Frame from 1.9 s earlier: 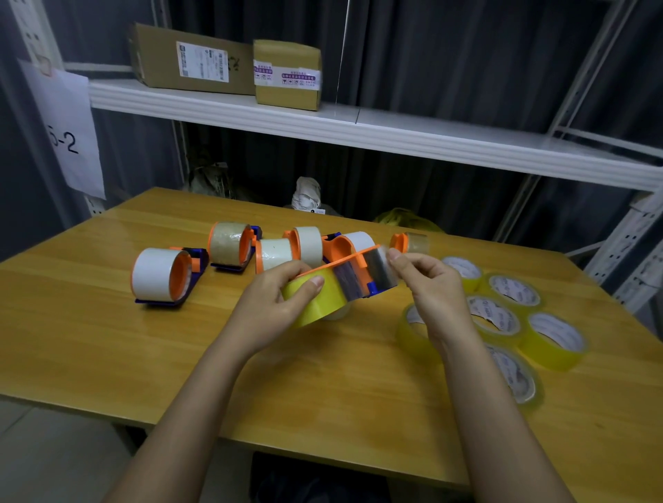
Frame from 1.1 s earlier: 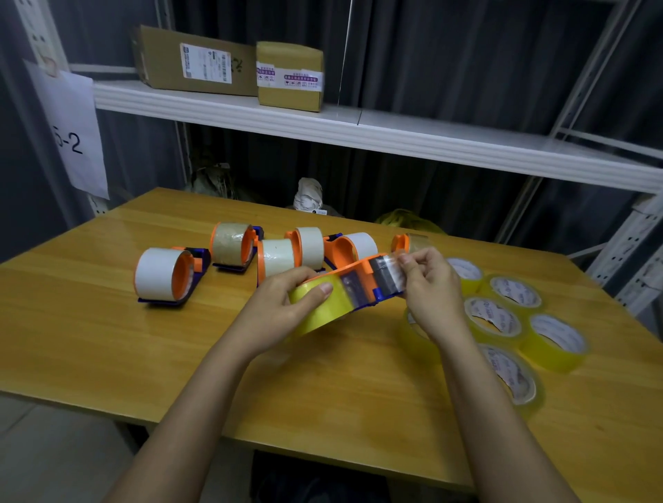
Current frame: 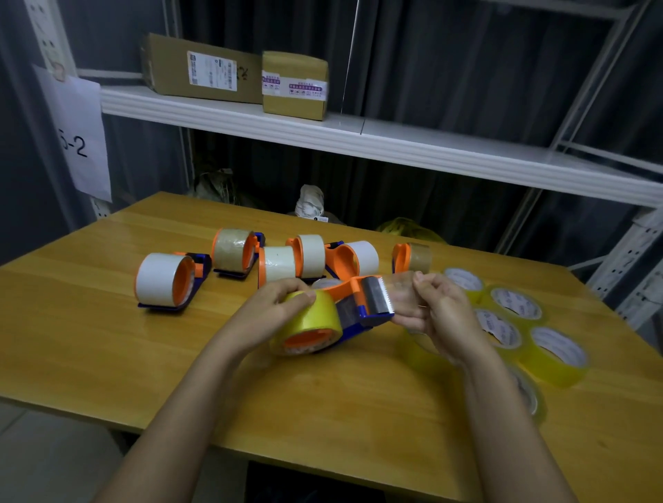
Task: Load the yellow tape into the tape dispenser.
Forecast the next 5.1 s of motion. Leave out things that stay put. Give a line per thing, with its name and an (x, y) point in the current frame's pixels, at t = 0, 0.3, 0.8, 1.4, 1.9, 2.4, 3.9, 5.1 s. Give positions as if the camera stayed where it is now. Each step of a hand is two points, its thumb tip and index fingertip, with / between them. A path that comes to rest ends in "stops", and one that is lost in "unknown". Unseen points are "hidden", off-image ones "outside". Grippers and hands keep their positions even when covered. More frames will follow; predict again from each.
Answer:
orange and blue tape dispenser with yellow tape: (334, 313) (338, 306) (335, 306) (333, 301) (333, 308) (330, 299) (335, 290) (424, 239)
left hand: (321, 290)/(320, 300) (329, 287)/(314, 299) (325, 287)/(322, 295) (317, 283)/(306, 299) (312, 288)/(304, 305) (309, 282)/(302, 299) (310, 265)/(306, 292) (381, 227)/(390, 230)
right hand: (413, 273)/(403, 283) (417, 270)/(412, 282) (414, 281)/(397, 287) (417, 271)/(416, 289) (420, 272)/(420, 267) (390, 273)/(380, 282) (380, 300)/(363, 296) (428, 233)/(420, 236)

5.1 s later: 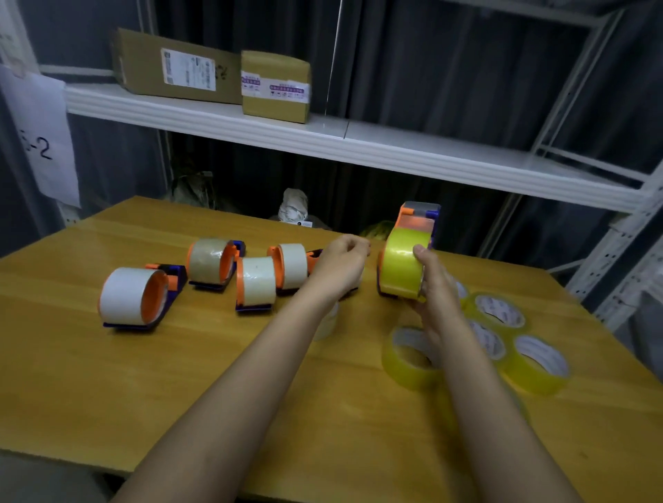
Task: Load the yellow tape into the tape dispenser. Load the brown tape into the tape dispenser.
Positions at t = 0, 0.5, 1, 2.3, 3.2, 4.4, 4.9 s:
orange and blue tape dispenser with yellow tape: (407, 254) (443, 249) (452, 252) (395, 264) stops
orange and blue tape dispenser: hidden (402, 270) (404, 267) (362, 210) (320, 350) (336, 368) (325, 360)
brown tape roll: hidden (407, 267) (409, 258) (360, 204) (307, 327) (324, 350) (324, 352)
left hand: (363, 239)/(373, 242) (411, 252)/(386, 257) (407, 240)/(403, 242) (352, 194)/(360, 192) (321, 269)/(326, 298) (308, 344)/(318, 300) (298, 349)/(316, 308)
right hand: (411, 245)/(404, 247) (448, 237)/(440, 247) (458, 240)/(449, 253) (408, 219)/(409, 217) (340, 322)/(348, 281) (335, 371)/(345, 323) (333, 365)/(342, 328)

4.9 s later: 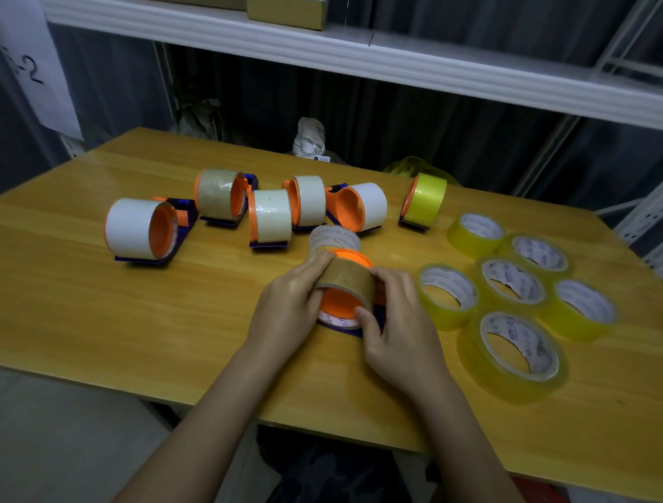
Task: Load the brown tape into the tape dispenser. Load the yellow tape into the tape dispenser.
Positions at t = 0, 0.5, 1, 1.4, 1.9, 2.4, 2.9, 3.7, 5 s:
orange and blue tape dispenser: (346, 299) (338, 320) (354, 245) (367, 208) (379, 198) (358, 195) (354, 191) (370, 192) (349, 193)
brown tape roll: (344, 291) (356, 322) (361, 263) (376, 231) (376, 225) (344, 211) (341, 207) (395, 229) (397, 255)
yellow tape roll: (445, 296) (445, 296) (445, 296) (445, 296) (445, 296) (445, 296) (445, 296) (445, 296) (431, 277)
left hand: (316, 287)/(335, 245) (335, 249)/(338, 278) (345, 217)/(364, 225) (361, 196)/(378, 213) (354, 187)/(375, 204) (309, 186)/(335, 187) (300, 179)/(327, 183) (345, 195)/(352, 222) (319, 196)/(333, 222)
right hand: (354, 305)/(363, 266) (380, 296)/(360, 261) (391, 242)/(374, 219) (347, 251)/(389, 192) (347, 257)/(398, 184) (350, 253)/(384, 197) (375, 250)/(392, 202) (381, 232)/(401, 198) (401, 294)/(428, 234)

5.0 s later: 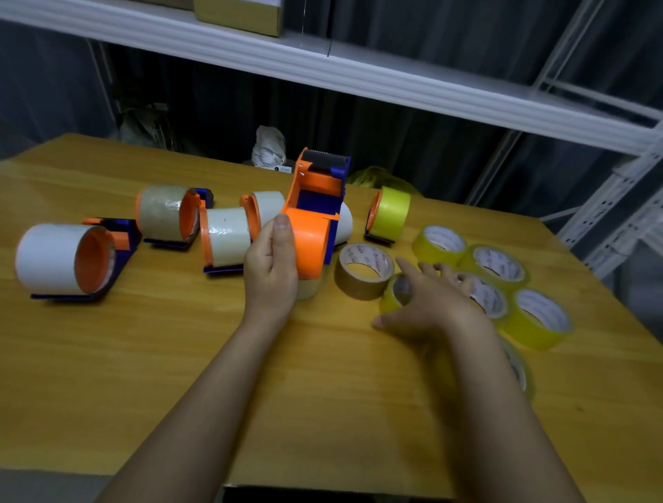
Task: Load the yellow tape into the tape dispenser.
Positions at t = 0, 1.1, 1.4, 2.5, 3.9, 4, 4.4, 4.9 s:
orange and blue tape dispenser: (314, 216) (331, 221) (335, 222) (348, 220) (354, 215) (358, 218) (364, 225) (358, 252)
yellow tape roll: (402, 299) (370, 258) (369, 262) (364, 259) (338, 257) (341, 261) (350, 279) (347, 291)
left hand: (281, 220)/(297, 249) (312, 233)/(331, 246) (322, 232)/(337, 242) (367, 266)/(357, 268) (326, 251)/(346, 215) (330, 257)/(352, 221) (342, 276)/(369, 245) (304, 226)/(351, 261)
right hand: (372, 317)/(396, 251) (372, 244)/(380, 217) (371, 253)/(376, 219) (354, 250)/(350, 233) (323, 306)/(374, 203) (330, 307)/(386, 199) (338, 309)/(365, 222) (345, 302)/(361, 234)

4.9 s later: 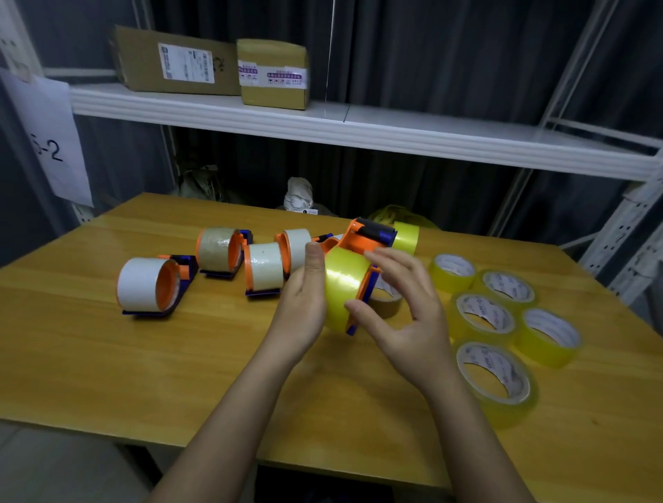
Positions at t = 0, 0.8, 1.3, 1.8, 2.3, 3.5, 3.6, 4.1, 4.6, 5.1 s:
orange and blue tape dispenser: (357, 264) (337, 292) (325, 330) (319, 351) (331, 363) (329, 351) (330, 346) (334, 340) (337, 333) (337, 328)
yellow tape roll: (346, 287) (337, 309) (327, 335) (321, 349) (321, 353) (306, 350) (308, 344) (311, 341) (309, 334) (310, 329)
left hand: (317, 245)/(355, 273) (325, 254)/(349, 291) (341, 265)/(331, 328) (337, 280)/(339, 322) (344, 289)/(320, 329) (325, 309)/(329, 322) (323, 306)/(325, 320) (326, 315)/(322, 333) (312, 299)/(313, 319) (310, 292)/(311, 310)
right hand: (349, 301)/(360, 252) (345, 291)/(339, 278) (347, 301)/(344, 311) (330, 321)/(336, 324) (360, 308)/(359, 318) (385, 315)/(388, 328) (385, 320)/(388, 334) (386, 302)/(388, 316) (396, 293)/(393, 301) (401, 297)/(400, 303)

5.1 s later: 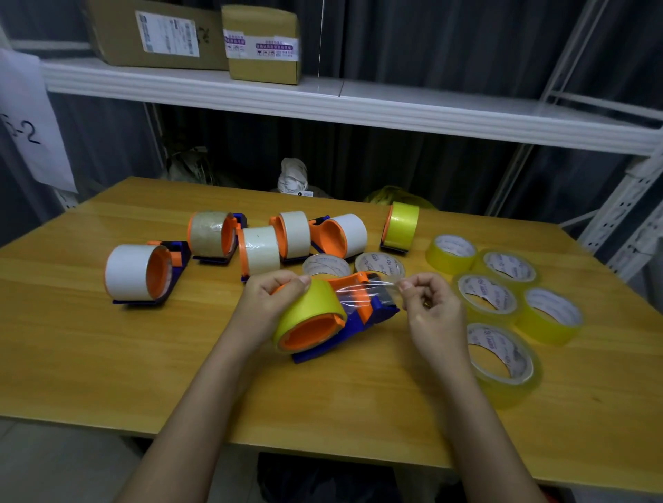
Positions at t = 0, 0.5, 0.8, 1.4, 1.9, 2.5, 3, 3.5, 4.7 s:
orange and blue tape dispenser: (339, 313) (332, 327) (330, 325) (333, 315) (335, 311) (334, 309) (334, 314) (331, 315) (332, 298)
yellow tape roll: (310, 315) (304, 328) (304, 326) (308, 318) (310, 315) (306, 316) (307, 319) (301, 321) (308, 313)
left hand: (309, 277)/(311, 296) (319, 293)/(311, 316) (309, 286)/(303, 311) (315, 284)/(310, 305) (317, 288)/(304, 307) (307, 285)/(299, 308) (312, 288)/(299, 311) (291, 291)/(293, 305) (342, 283)/(323, 260)
right hand: (403, 280)/(403, 286) (392, 294)/(390, 304) (395, 292)/(397, 296) (394, 273)/(394, 279) (396, 280)/(394, 288) (389, 261)/(388, 263) (395, 274)/(389, 281) (403, 272)/(396, 279) (399, 252)/(395, 263)

